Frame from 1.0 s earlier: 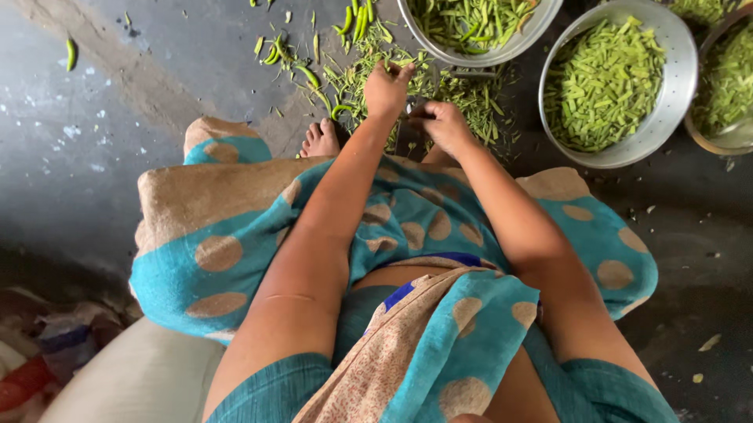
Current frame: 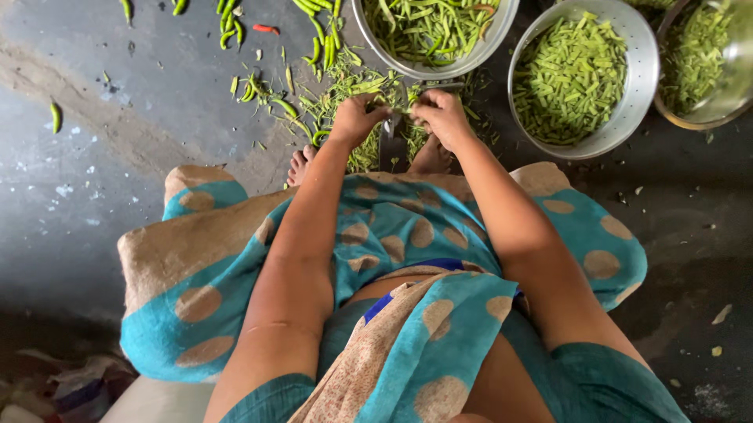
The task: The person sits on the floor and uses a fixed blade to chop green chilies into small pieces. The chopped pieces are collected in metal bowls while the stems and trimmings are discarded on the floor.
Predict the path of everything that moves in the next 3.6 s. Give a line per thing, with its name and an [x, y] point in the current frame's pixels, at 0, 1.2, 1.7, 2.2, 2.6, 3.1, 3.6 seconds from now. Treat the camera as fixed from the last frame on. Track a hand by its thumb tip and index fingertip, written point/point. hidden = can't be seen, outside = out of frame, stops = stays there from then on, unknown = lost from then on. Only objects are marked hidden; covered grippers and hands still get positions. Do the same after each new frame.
green chili: [392, 109] [338, 94] [385, 111] [355, 98] [377, 112] [391, 110] [359, 80]
left hand: [389, 109]/[376, 98] [343, 98]/[337, 102] [385, 117]/[376, 111] [353, 82]/[363, 83] [381, 118]/[378, 118] [388, 112]/[383, 108] [372, 79]/[369, 82]
right hand: [415, 111]/[415, 109] [451, 79]/[454, 78] [400, 117]/[399, 112] [425, 78]/[421, 80] [426, 105]/[424, 103] [403, 112]/[402, 108] [422, 84]/[421, 85]

